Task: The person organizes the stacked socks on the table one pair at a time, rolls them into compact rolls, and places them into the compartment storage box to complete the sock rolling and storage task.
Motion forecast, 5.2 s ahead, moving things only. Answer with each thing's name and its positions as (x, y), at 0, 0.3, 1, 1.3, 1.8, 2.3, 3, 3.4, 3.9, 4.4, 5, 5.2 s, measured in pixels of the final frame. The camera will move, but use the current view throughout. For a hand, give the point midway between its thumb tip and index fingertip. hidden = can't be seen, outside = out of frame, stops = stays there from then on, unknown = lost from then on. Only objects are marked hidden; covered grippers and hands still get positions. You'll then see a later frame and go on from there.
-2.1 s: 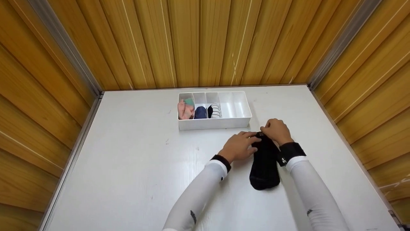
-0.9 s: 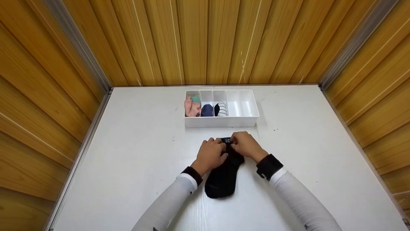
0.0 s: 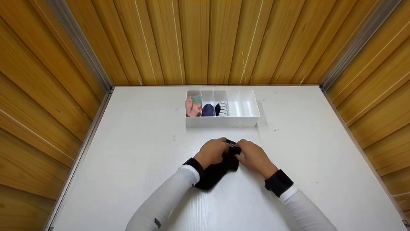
black socks: (220, 167) (218, 166) (215, 177) (220, 171) (215, 167) (214, 162) (222, 161) (222, 159) (219, 158) stops
left hand: (226, 156) (227, 158) (226, 173) (223, 188) (212, 171) (220, 174) (224, 166) (223, 171) (219, 190) (218, 183) (218, 178) (217, 177)
right hand: (238, 154) (238, 168) (236, 166) (233, 168) (238, 164) (238, 165) (226, 189) (229, 188) (230, 187) (228, 181) stops

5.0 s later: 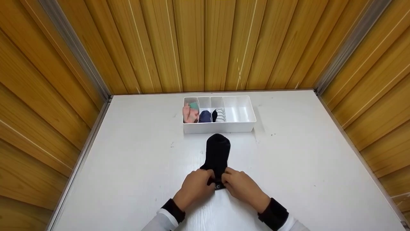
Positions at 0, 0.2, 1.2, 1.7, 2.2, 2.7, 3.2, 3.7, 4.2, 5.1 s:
right hand: (227, 186) (227, 187) (228, 185) (224, 182) (224, 181) (224, 182) (224, 181) (226, 178) stops

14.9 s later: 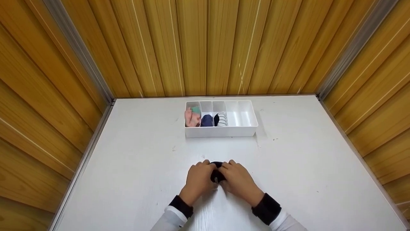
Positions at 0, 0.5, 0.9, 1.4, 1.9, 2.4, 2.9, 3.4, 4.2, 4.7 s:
black socks: (217, 172) (218, 174) (218, 175) (218, 175) (218, 177) (218, 178) (217, 179) (216, 180) (215, 180) (231, 142)
left hand: (220, 179) (218, 180) (218, 184) (219, 180) (218, 182) (221, 182) (222, 185) (217, 162) (188, 125) (189, 126)
right hand: (223, 178) (223, 179) (224, 181) (223, 179) (224, 182) (226, 183) (223, 183) (225, 182) (225, 182) (237, 146)

